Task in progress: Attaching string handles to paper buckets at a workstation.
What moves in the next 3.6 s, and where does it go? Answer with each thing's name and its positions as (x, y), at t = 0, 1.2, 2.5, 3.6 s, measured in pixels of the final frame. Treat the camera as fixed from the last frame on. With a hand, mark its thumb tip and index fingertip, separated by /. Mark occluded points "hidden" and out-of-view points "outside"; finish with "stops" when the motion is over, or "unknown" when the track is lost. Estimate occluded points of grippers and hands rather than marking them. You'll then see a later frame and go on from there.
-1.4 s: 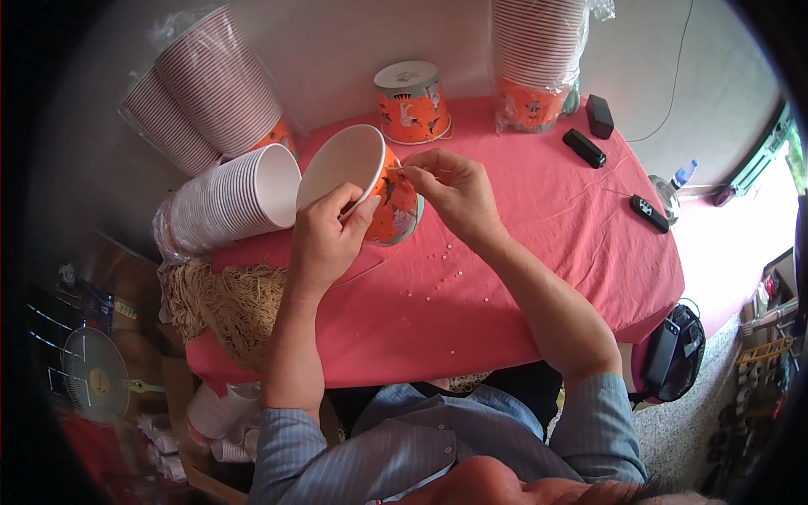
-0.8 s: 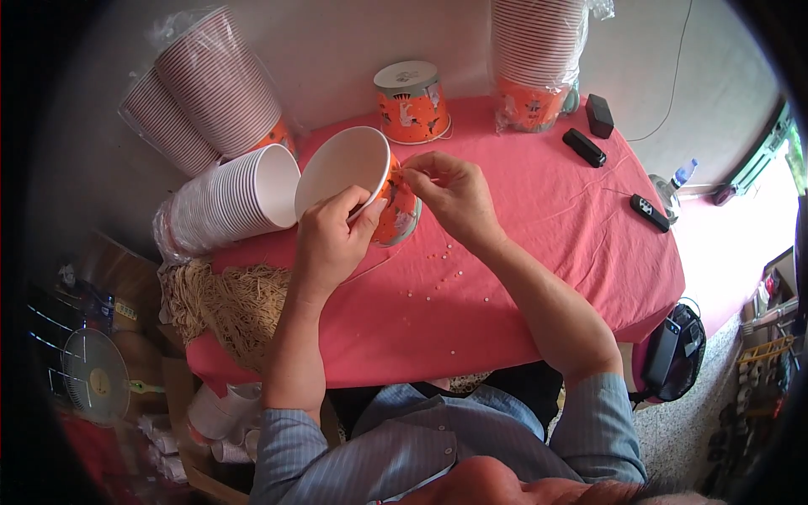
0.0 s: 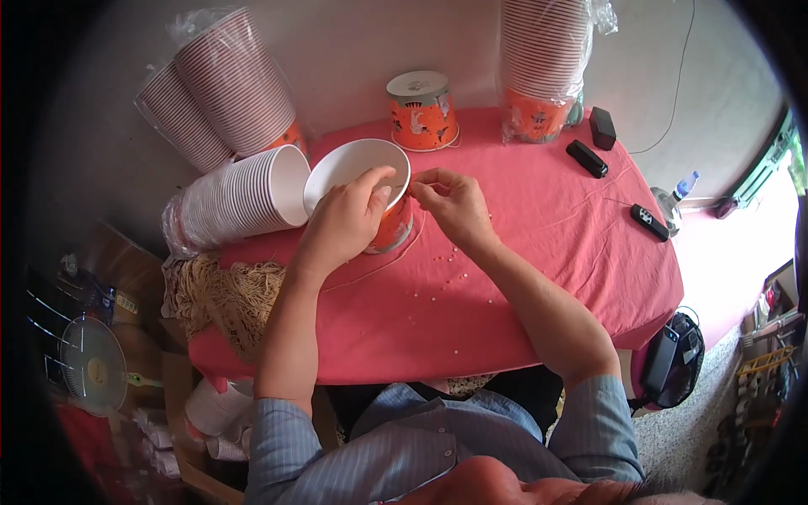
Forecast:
orange paper bucket with white inside: (366, 192) (364, 182) (350, 175) (350, 175)
beige string: (409, 245) (388, 239) (378, 229) (394, 252)
left hand: (383, 185)/(386, 172) (354, 171)/(353, 163) (374, 222)/(377, 225) (356, 215)/(366, 218)
right hand: (414, 187)/(411, 184) (397, 212)/(391, 210) (385, 243)/(389, 238) (385, 217)/(372, 217)

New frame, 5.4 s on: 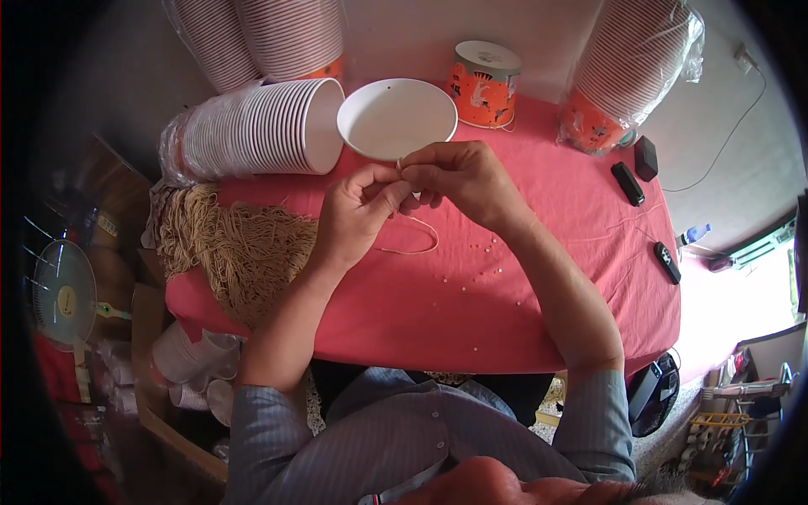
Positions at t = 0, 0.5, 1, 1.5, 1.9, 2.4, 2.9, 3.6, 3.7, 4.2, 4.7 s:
left hand: (404, 186)/(408, 186) (402, 187)/(402, 183) (397, 195)/(399, 183) (391, 175)/(395, 161) (392, 172)/(402, 174) (398, 176)/(407, 176) (400, 180)/(406, 180) (393, 176)/(399, 173) stops
right hand: (410, 171)/(404, 175) (415, 166)/(415, 160) (415, 183)/(412, 173) (415, 178)/(407, 170) (418, 182)/(411, 178) (417, 179)/(412, 173) (418, 180)/(416, 174) (410, 182)/(406, 177) (407, 183)/(406, 184) (407, 193)/(412, 194) (416, 198)/(416, 204)

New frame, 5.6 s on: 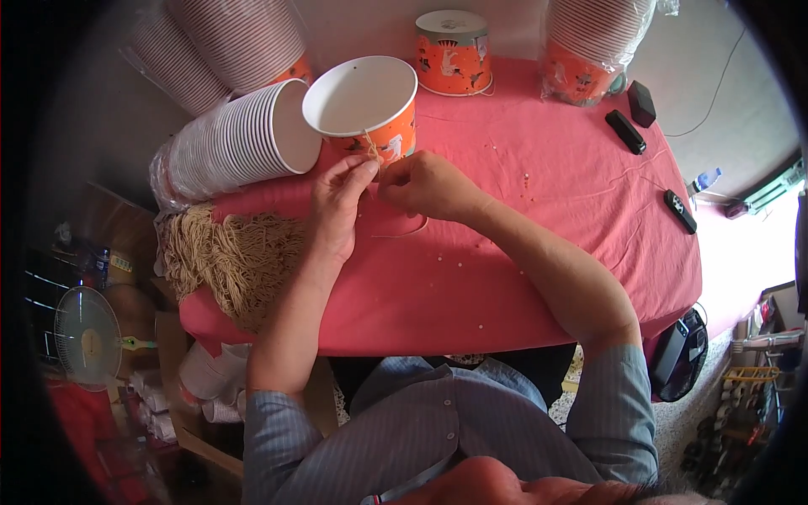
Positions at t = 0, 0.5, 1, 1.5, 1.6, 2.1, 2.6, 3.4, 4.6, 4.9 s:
beige string: (424, 218) (409, 204) stops
left hand: (371, 163)/(378, 156) (367, 163)/(373, 158) (368, 162)/(379, 157) (369, 161)/(380, 157) (369, 160)/(380, 156) (370, 163)/(380, 156) (371, 164)/(381, 158) (373, 163)/(377, 162) (369, 155)/(375, 149) (375, 146)/(386, 144)
right hand: (390, 191)/(390, 197) (392, 169)/(390, 171) (389, 154)/(376, 144) (391, 156)/(386, 147) (395, 154)/(389, 147) (400, 153)/(396, 145) (399, 151)/(392, 139) (388, 161)/(377, 163) (385, 148)/(382, 161) (381, 152)/(381, 166)

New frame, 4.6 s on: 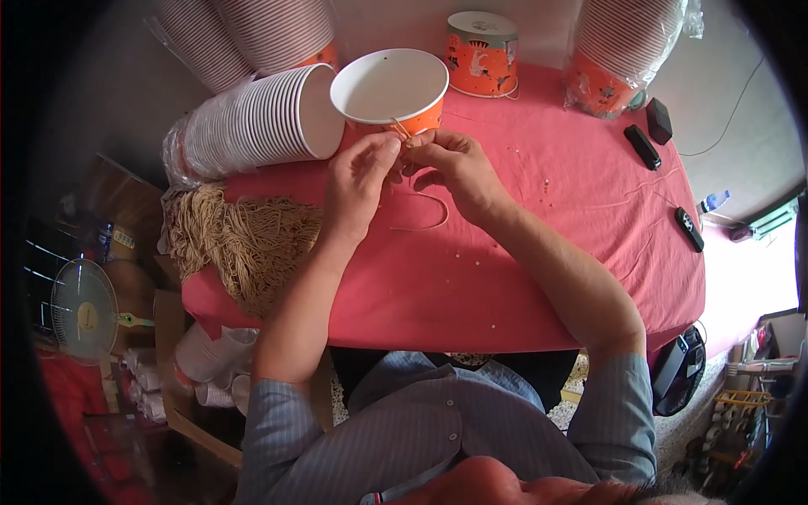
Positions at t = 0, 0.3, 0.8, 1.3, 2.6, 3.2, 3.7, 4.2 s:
beige string: (429, 196) (429, 196) (432, 199) (431, 197) (430, 201) (431, 192) (411, 142) (413, 114)
left hand: (396, 145)/(401, 141) (403, 136)/(414, 137) (397, 132)/(409, 137) (395, 132)/(405, 134) (390, 130)/(400, 130) (379, 129)/(390, 137) (389, 148)/(384, 126) (375, 139)/(374, 128)
right hand: (413, 140)/(408, 153) (409, 143)/(406, 157) (415, 157)/(406, 166) (410, 150)/(404, 161) (408, 151)/(401, 165) (421, 166)/(421, 178) (424, 145)/(419, 156) (446, 108)/(427, 125)

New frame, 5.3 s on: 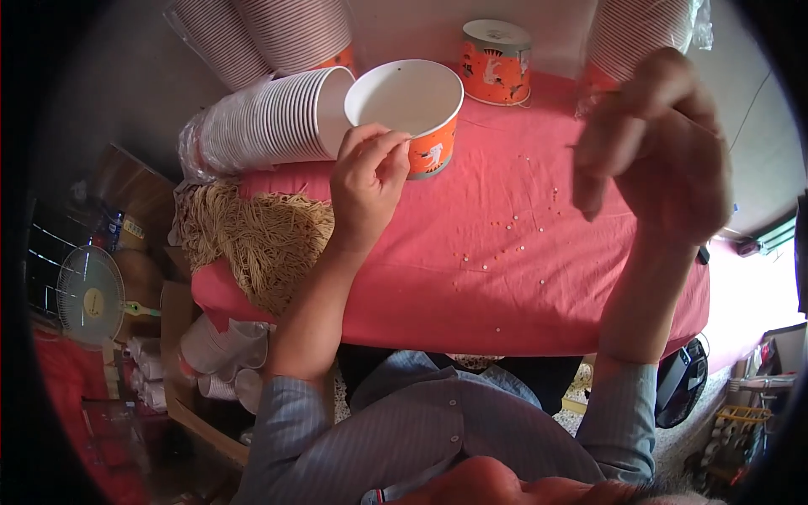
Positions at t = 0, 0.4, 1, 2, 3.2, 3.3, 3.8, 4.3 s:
orange paper bucket with white inside: (405, 112) (413, 112) (485, 133) (493, 135) (492, 139) (491, 141) (472, 135) (479, 140)
beige string: (518, 111) (575, 71) (569, 128) (559, 140) (439, 132) (439, 143) (481, 107) (427, 150)
left hand: (404, 148)/(403, 136) (373, 141)/(379, 117) (411, 160)/(414, 137) (414, 165)/(409, 150) (420, 90)/(416, 107) (430, 100)/(423, 116) (396, 140)/(400, 147) (404, 147)/(409, 152)
right hand: (665, 116)/(628, 83) (721, 85)/(694, 51) (615, 53)/(595, 42) (441, 144)/(446, 139) (460, 130)/(458, 123) (459, 139)/(456, 131) (450, 137)/(448, 136) (440, 152)/(442, 150)

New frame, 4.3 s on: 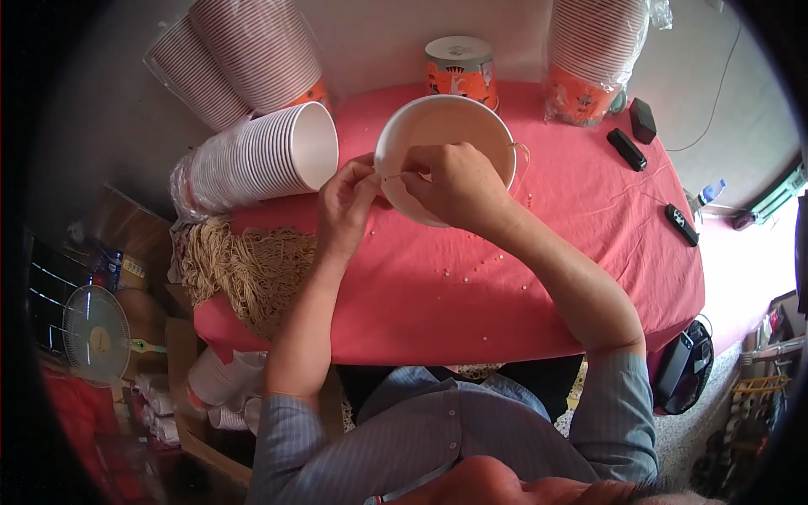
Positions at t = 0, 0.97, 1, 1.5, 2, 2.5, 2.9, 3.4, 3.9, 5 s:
orange paper bucket with white inside: (444, 160) (449, 161) (449, 161) (451, 161) (459, 161) (461, 153) (460, 148) (459, 140) (402, 168) (444, 165)
beige string: (398, 175) (396, 179) (396, 179) (395, 179) (389, 172) (396, 175) (392, 166) (386, 154) (376, 165) (412, 147)
left hand: (376, 175)/(382, 178) (378, 176)/(385, 180) (379, 176)/(386, 181) (382, 176)/(388, 181) (381, 175)/(391, 167) (395, 180)/(395, 170) (377, 173)/(381, 171) (334, 159)/(342, 152) (336, 130)/(341, 125) (385, 139)/(390, 148)
right hand: (409, 176)/(413, 173) (408, 177)/(410, 176) (407, 178)/(409, 177) (404, 178)/(411, 178) (405, 172)/(415, 175) (408, 170)/(416, 169) (413, 167)/(415, 164) (418, 150)/(409, 139) (399, 159)/(390, 141) (417, 102)/(411, 118)

